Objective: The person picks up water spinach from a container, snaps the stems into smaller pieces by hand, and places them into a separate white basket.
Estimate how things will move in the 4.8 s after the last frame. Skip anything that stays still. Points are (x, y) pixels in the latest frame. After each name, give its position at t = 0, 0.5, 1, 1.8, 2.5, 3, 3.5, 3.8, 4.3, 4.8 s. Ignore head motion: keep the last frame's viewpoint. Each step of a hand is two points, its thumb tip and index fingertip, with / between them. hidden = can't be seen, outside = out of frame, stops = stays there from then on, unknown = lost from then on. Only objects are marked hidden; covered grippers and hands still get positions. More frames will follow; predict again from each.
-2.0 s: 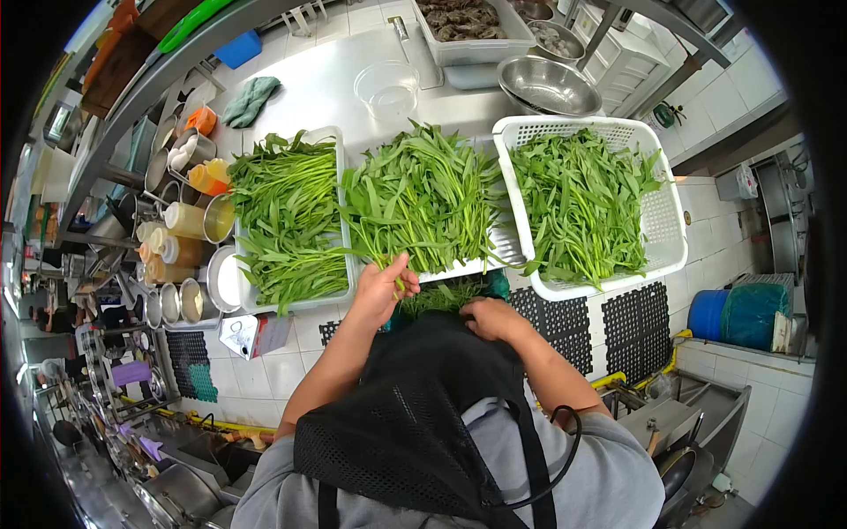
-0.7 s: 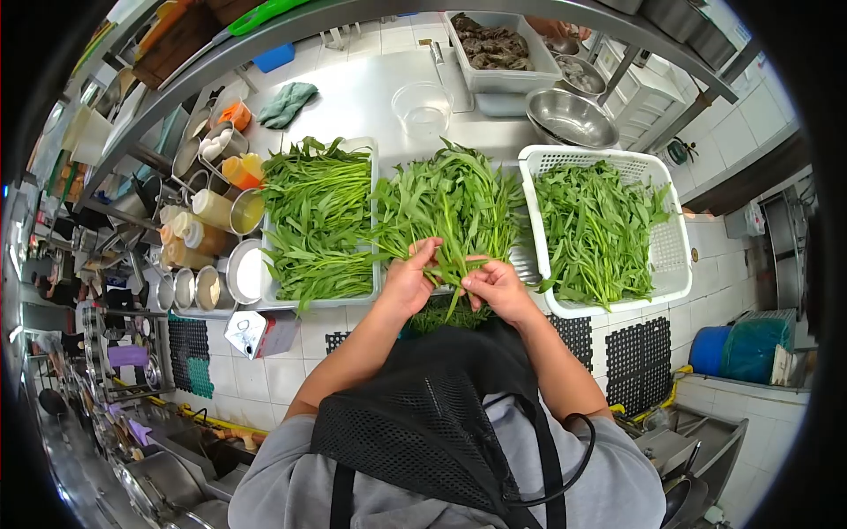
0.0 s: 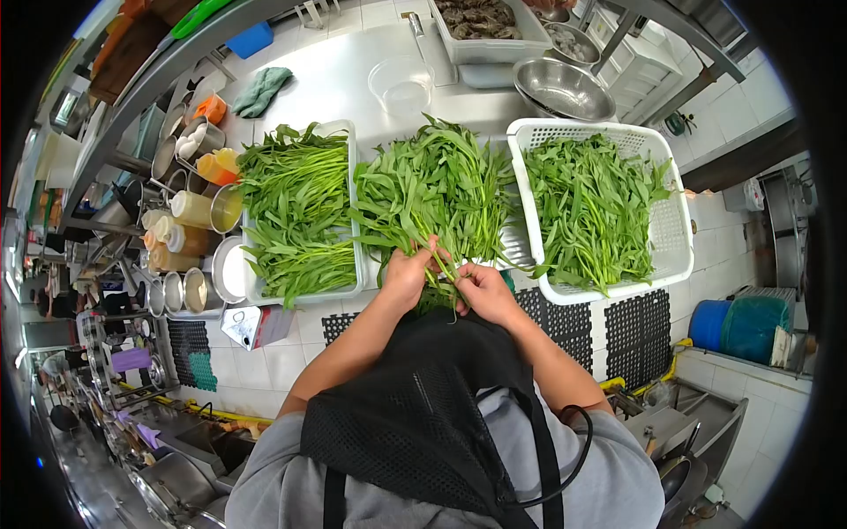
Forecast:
bunch of water spinach: (413, 231) (410, 235) (372, 232) (363, 217) (368, 212) (393, 235) (354, 222) (380, 226) (405, 222) (378, 247)
left hand: (431, 237)/(437, 240) (441, 240)/(444, 239) (385, 223)/(396, 229) (365, 240)/(381, 229) (386, 226)/(395, 227) (411, 241)/(421, 251) (375, 221)/(384, 234) (401, 227)/(416, 235) (434, 245)/(436, 240) (445, 272)/(446, 265)
right hand: (455, 277)/(455, 281) (470, 261)/(471, 266) (470, 298)/(468, 293) (450, 243)/(449, 250) (451, 258)/(460, 257) (433, 269)/(438, 263) (444, 229)/(448, 233) (451, 268)/(453, 253) (449, 275)/(445, 266) (470, 255)/(466, 264)

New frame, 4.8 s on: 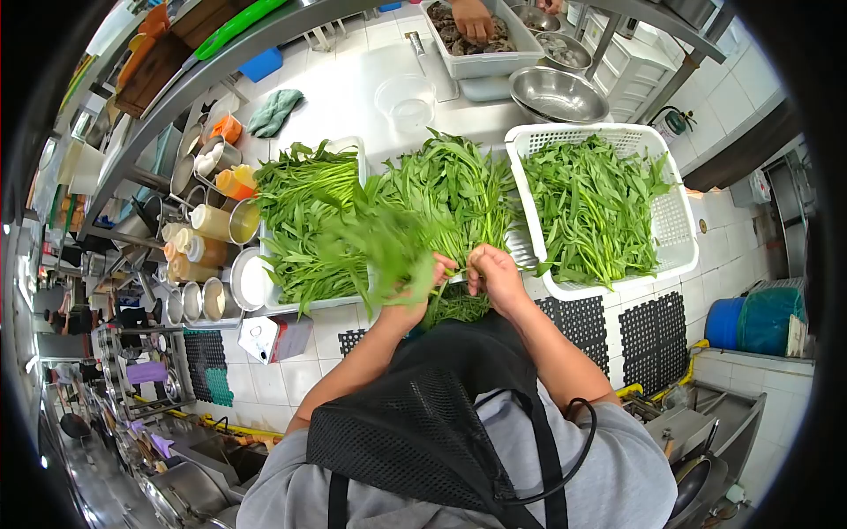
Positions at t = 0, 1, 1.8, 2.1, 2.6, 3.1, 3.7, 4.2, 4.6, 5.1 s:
bunch of water spinach: (386, 249) (388, 233) (397, 225) (408, 282) (401, 230) (400, 220) (409, 219) (402, 227) (399, 224) (392, 223)
left hand: (449, 269)/(450, 264) (405, 241)/(416, 255) (424, 229)/(421, 219) (415, 247)/(433, 234) (425, 248)/(433, 241) (425, 241)/(427, 245) (433, 239)/(432, 247) (436, 253)/(433, 249) (425, 251)/(428, 247) (406, 232)/(419, 235)
right hand: (473, 254)/(470, 263) (475, 230)/(476, 224) (452, 269)/(451, 260) (467, 248)/(462, 255) (476, 244)/(480, 244) (474, 229)/(478, 227) (457, 250)/(459, 256) (469, 237)/(461, 236) (476, 230)/(469, 234) (467, 231)/(460, 232)

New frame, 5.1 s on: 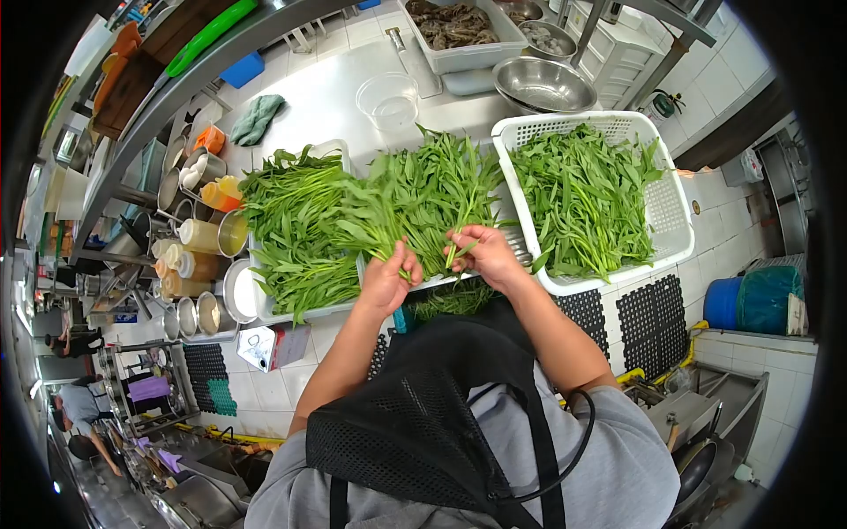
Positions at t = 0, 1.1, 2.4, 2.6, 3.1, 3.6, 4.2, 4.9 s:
bunch of water spinach: (380, 227) (402, 234) (399, 221) (352, 215) (368, 219) (392, 227) (376, 223) (380, 237)
left hand: (395, 236)/(408, 238) (409, 244)/(425, 254) (421, 246)/(423, 252) (375, 227)/(381, 235) (386, 236)/(390, 249) (416, 240)/(428, 240) (398, 233)/(411, 233) (412, 252)/(416, 248)
right hand: (457, 231)/(450, 232) (478, 227)/(485, 227) (452, 228)/(450, 229) (466, 239)/(477, 234) (466, 217)/(467, 210) (434, 260)/(436, 256) (435, 269)/(434, 264) (460, 246)/(457, 253)

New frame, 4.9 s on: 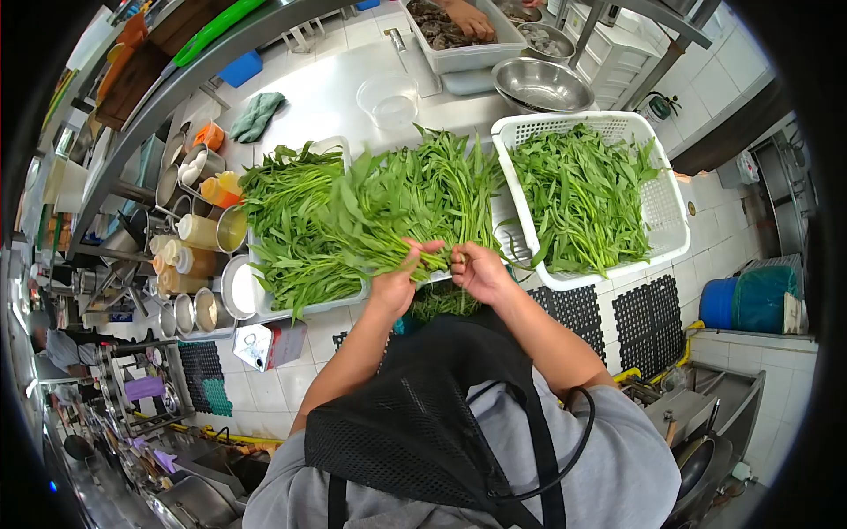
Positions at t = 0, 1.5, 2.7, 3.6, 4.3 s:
bunch of water spinach: (381, 231) (382, 216) (363, 209) (394, 222) (385, 218)
left hand: (413, 247)/(418, 242) (399, 233)/(407, 240) (385, 225)/(390, 237) (405, 236)/(415, 234) (415, 241)/(418, 236)
right hand: (460, 242)/(457, 248) (464, 223)/(470, 220) (461, 229)/(470, 224) (419, 269)/(425, 264) (449, 244)/(447, 249)

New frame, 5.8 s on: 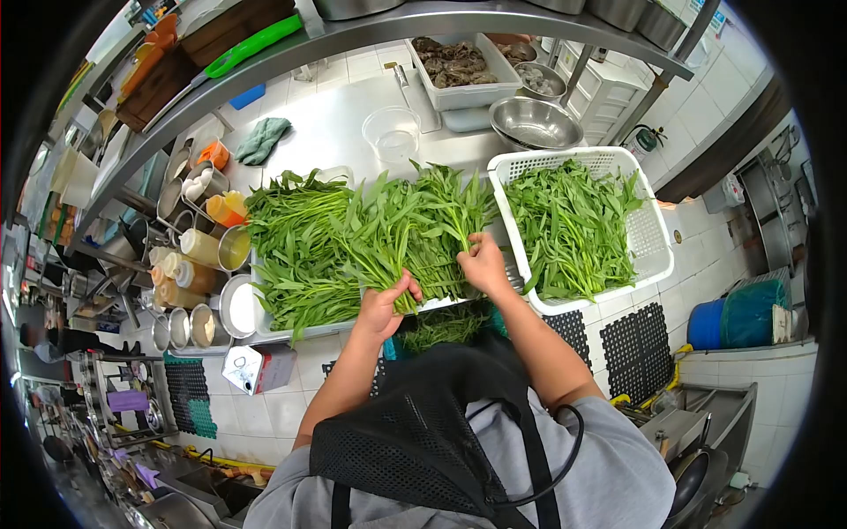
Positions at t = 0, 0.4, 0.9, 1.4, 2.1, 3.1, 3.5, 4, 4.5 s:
bunch of water spinach: (380, 245) (376, 244) (380, 243) (386, 241) (384, 231) (366, 230) (371, 226) (369, 230) (385, 238)
leafy water spinach stalk: (457, 218) (448, 200) (420, 239) hidden hidden hidden hidden hidden hidden
left hand: (405, 272)/(408, 271) (406, 266)/(408, 266) (415, 254)/(416, 252) (414, 253)/(414, 242) (410, 247)/(411, 237) (396, 238)/(394, 226) (392, 238)/(389, 225) (400, 245)/(398, 234) (417, 256)/(415, 245)
right hand: (463, 251)/(469, 246) (470, 230)/(465, 230) (446, 267)/(442, 267) (439, 270)/(436, 261) (437, 268)/(435, 271) (426, 270)/(429, 275) (453, 252)/(451, 256) (459, 325)/(456, 320) (450, 279)/(457, 252)

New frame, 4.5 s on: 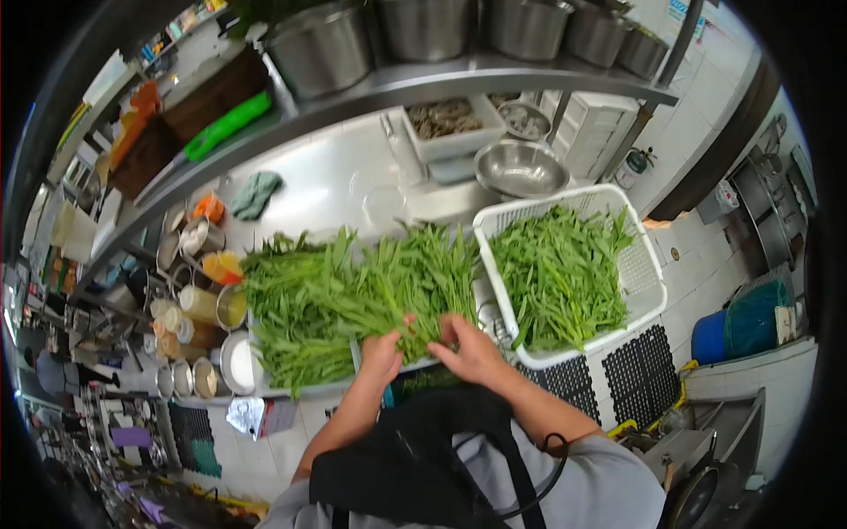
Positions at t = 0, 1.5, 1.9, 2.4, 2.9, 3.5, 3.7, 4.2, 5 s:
bunch of water spinach: (373, 304) (375, 311) (371, 303) (361, 304) (346, 314) (335, 306) (321, 302) (379, 309) (360, 311)
leafy water spinach stalk: hidden hidden hidden (455, 288) (434, 241) hidden hidden hidden hidden
left hand: (405, 320)/(402, 309) (404, 319)/(409, 317) (404, 326)/(404, 319) (378, 317)/(380, 330) (366, 322)/(379, 322) (362, 314)/(366, 305) (353, 313)/(361, 312) (404, 329)/(408, 328) (388, 326)/(393, 323)
right hand: (435, 344)/(442, 317) (439, 308)/(433, 312) (414, 367)/(419, 360) (459, 320)/(474, 304) (455, 288)/(460, 279) (447, 320)/(450, 324) (457, 301)/(450, 315) (418, 347)/(422, 349) (435, 313)/(438, 308)

